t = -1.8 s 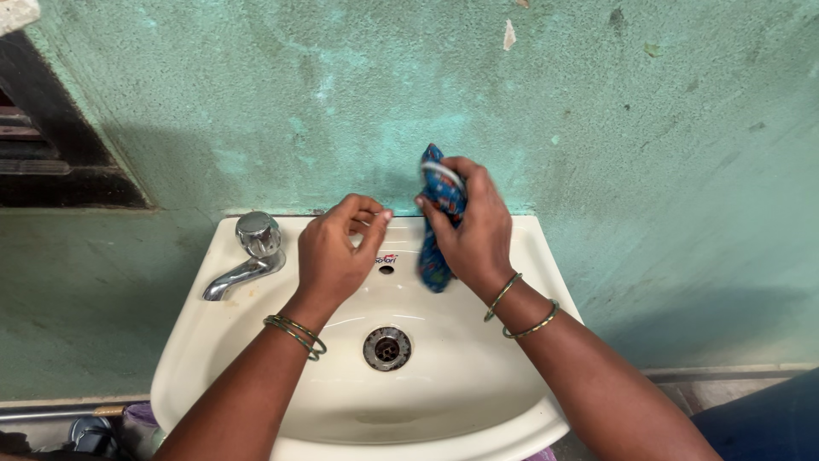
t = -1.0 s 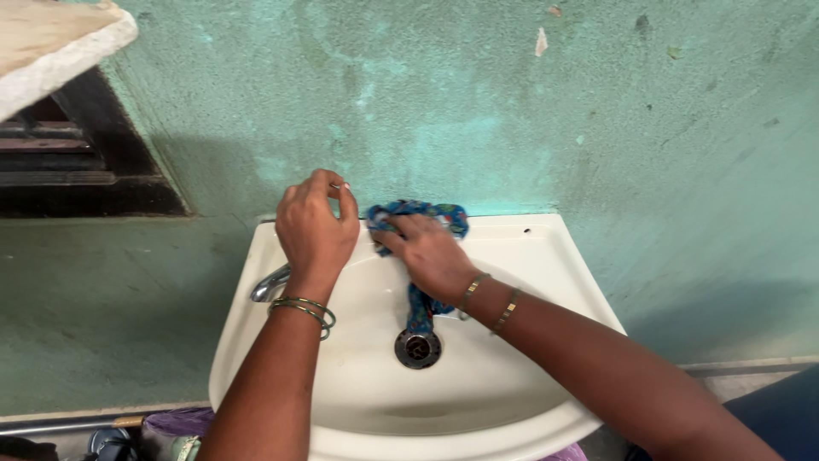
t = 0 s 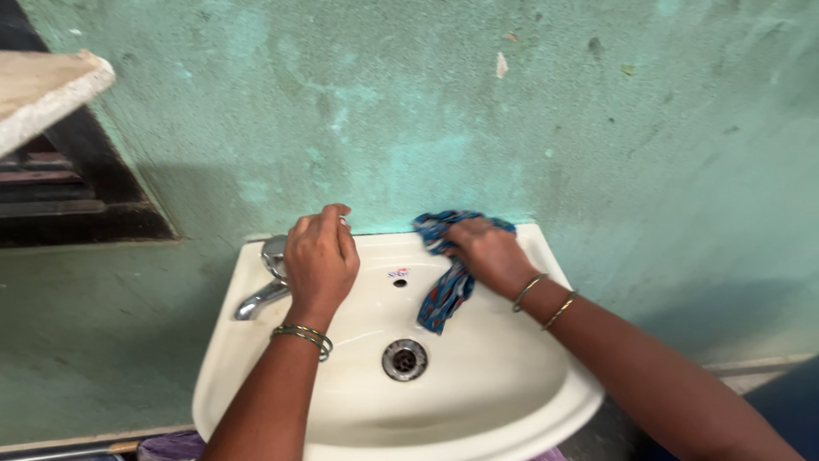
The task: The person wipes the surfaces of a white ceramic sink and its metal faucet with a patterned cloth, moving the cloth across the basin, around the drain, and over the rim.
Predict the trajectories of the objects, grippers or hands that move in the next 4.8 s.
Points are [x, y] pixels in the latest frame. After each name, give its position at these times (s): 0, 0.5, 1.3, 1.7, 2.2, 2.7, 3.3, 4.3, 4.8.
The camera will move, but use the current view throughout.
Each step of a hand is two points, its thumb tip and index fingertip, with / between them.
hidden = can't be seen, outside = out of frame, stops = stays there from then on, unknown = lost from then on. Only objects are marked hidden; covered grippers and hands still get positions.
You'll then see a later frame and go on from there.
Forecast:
blue patterned cloth: [454, 256] [503, 276] [519, 303] [480, 316] [366, 320] [427, 305] [396, 339] [349, 382] [377, 335]
left hand: [341, 222]/[346, 214] [355, 237]/[359, 224] [353, 224]/[357, 214] [343, 212]/[346, 205] [342, 211]/[348, 205] [332, 209]/[339, 204] [342, 213]/[350, 208] [359, 224]/[364, 217] [364, 266]/[387, 243]
right hand: [449, 252]/[450, 233] [531, 265]/[527, 249] [514, 280]/[510, 249] [457, 278]/[451, 255] [347, 289]/[329, 273] [425, 276]/[404, 256] [320, 372]/[304, 321] [372, 407]/[328, 394] [412, 370]/[370, 349]

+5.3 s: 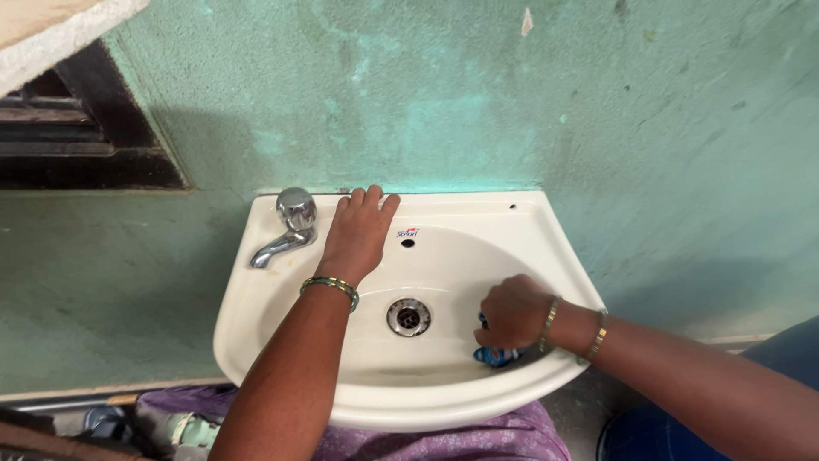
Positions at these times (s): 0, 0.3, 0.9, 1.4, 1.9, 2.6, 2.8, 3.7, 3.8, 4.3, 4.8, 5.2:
blue patterned cloth: [494, 350] [470, 365] [496, 291] [514, 210] [448, 254] [501, 271] [524, 312] [507, 199] [496, 202] [387, 199] [318, 219] [455, 212]
left hand: [365, 228]/[392, 199] [364, 232]/[391, 199] [367, 233]/[392, 198] [374, 236]/[392, 200] [378, 242]/[392, 204] [376, 239]/[390, 200] [376, 235]/[390, 199] [380, 208]/[380, 177] [378, 201]/[379, 172] [386, 197]/[381, 178] [387, 201]/[385, 177] [396, 221]/[388, 192]
right hand: [481, 335]/[512, 328] [440, 342]/[474, 352] [495, 259]/[492, 258] [558, 140]/[549, 153] [450, 255]/[426, 226] [511, 308]/[557, 272] [531, 330]/[590, 331] [513, 231]/[517, 196] [504, 233]/[503, 197] [373, 242]/[364, 227] [376, 235]/[368, 223] [480, 233]/[463, 206]

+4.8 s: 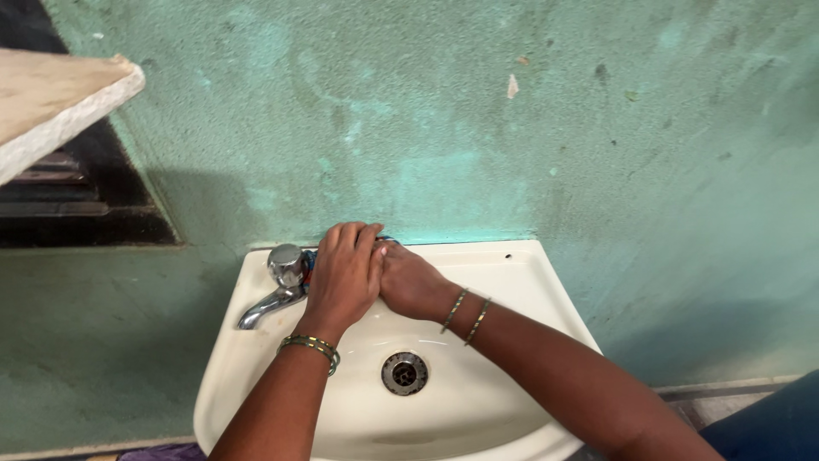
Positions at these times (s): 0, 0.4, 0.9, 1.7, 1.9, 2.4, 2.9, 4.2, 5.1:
blue patterned cloth: [311, 266] [451, 257] [492, 295] [427, 298] [413, 310] [418, 290] [434, 315] [410, 265] [483, 267]
left hand: [381, 250]/[379, 226] [390, 269]/[382, 239] [402, 283]/[402, 260] [426, 275]/[424, 260] [418, 269]/[415, 262] [401, 263]/[376, 265] [444, 326]/[421, 308] [395, 286]/[382, 251] [491, 280]/[492, 258]
right hand: [371, 282]/[363, 270] [477, 279]/[458, 251] [522, 317]/[508, 291] [426, 315]/[427, 256] [439, 322]/[426, 280] [461, 274]/[459, 259] [457, 269]/[471, 275] [456, 280]/[448, 258] [528, 282]/[507, 262]

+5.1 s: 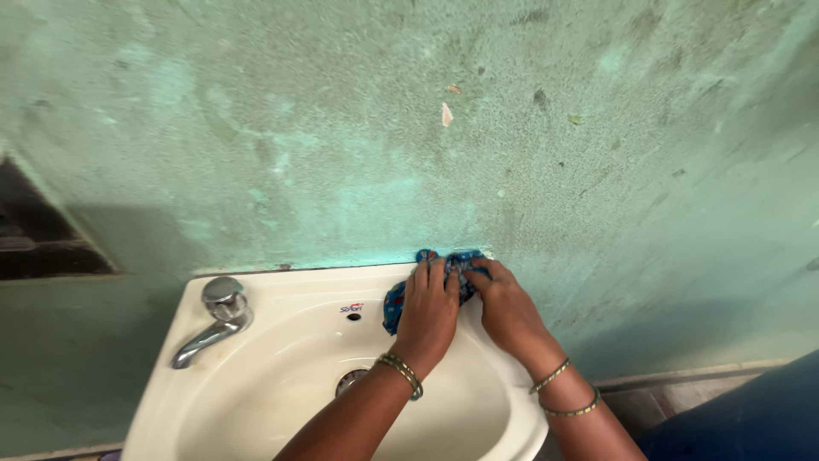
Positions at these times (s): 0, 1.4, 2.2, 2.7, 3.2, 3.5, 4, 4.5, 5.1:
blue patterned cloth: [442, 279] [455, 267] [482, 320] [425, 259] [428, 264] [362, 271] [323, 290] [355, 299] [353, 359]
left hand: [449, 294]/[451, 270] [436, 300]/[448, 267] [435, 359]/[457, 350] [416, 280]/[434, 245] [413, 269]/[419, 248] [355, 275]/[351, 261] [317, 302]/[311, 289] [336, 319]/[336, 302] [349, 384]/[348, 378]
right hand: [487, 294]/[467, 273] [472, 313]/[460, 278] [481, 351]/[481, 337] [471, 292]/[456, 248] [476, 287]/[448, 259] [417, 281]/[382, 254] [378, 298]/[350, 283] [383, 316]/[367, 292] [391, 376]/[382, 366]

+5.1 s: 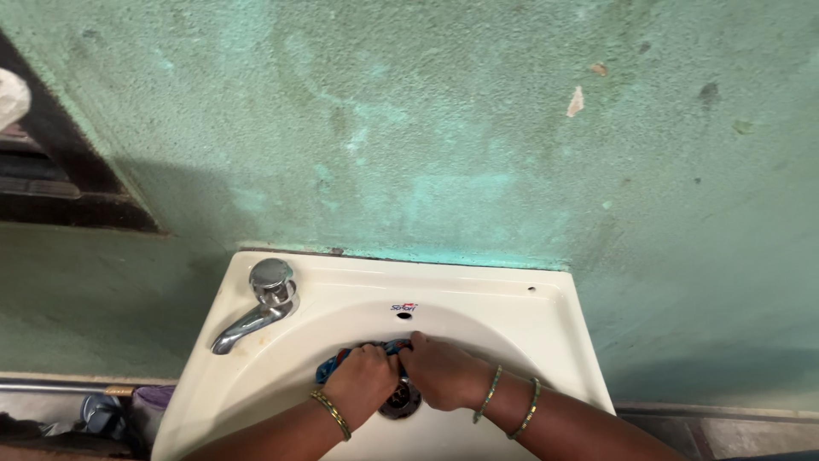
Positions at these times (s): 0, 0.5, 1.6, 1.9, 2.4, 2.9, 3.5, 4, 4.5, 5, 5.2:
blue patterned cloth: [384, 352] [391, 392] [379, 389] [375, 388] [342, 380] [357, 400] [428, 374] [471, 413] [377, 365] [381, 395] [401, 419]
left hand: [377, 378]/[376, 371] [369, 401]/[376, 388] [365, 432]/[365, 436] [366, 376]/[370, 372] [375, 315]/[374, 292] [379, 297]/[373, 280] [385, 299]/[376, 279] [382, 294]/[373, 279] [391, 293]/[382, 277] stops
right hand: [425, 379]/[416, 365] [428, 394]/[414, 366] [425, 433]/[412, 405] [416, 413]/[408, 386] [361, 404]/[331, 368] [289, 459]/[259, 432] [441, 342]/[419, 319] [529, 459]/[549, 457] [434, 344]/[450, 344] [397, 405]/[351, 403] [420, 452]/[409, 432]

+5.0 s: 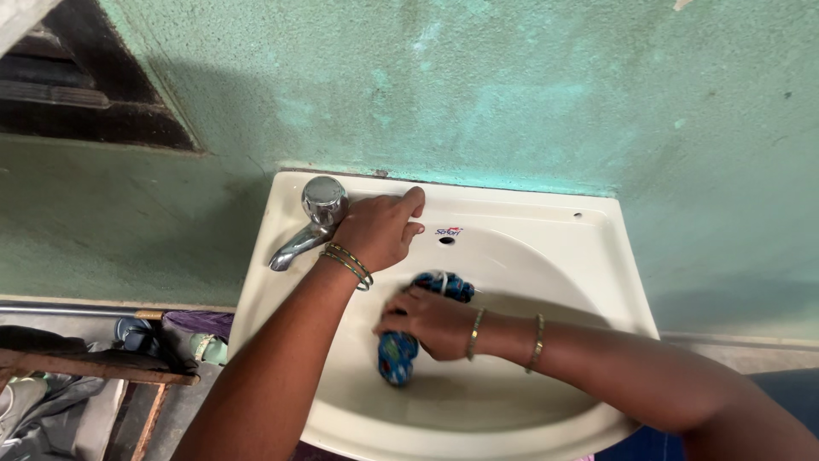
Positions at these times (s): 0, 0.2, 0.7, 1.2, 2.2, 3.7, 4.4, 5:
blue patterned cloth: [409, 327] [432, 347] [440, 322] [403, 307] [412, 306] [432, 336] [449, 343] [449, 218]
left hand: [421, 227]/[413, 213] [421, 224]/[413, 209] [421, 223]/[412, 207] [423, 224]/[414, 210] [419, 228]/[411, 212] [412, 230]/[407, 211] [412, 228]/[407, 211] [416, 188]/[412, 184]
right hand: [425, 336]/[381, 333] [451, 377]/[439, 359] [448, 313]/[439, 280] [430, 313]/[406, 292] [434, 326]/[401, 314] [441, 372]/[429, 322] [445, 347]/[429, 323] [468, 233]/[453, 203]

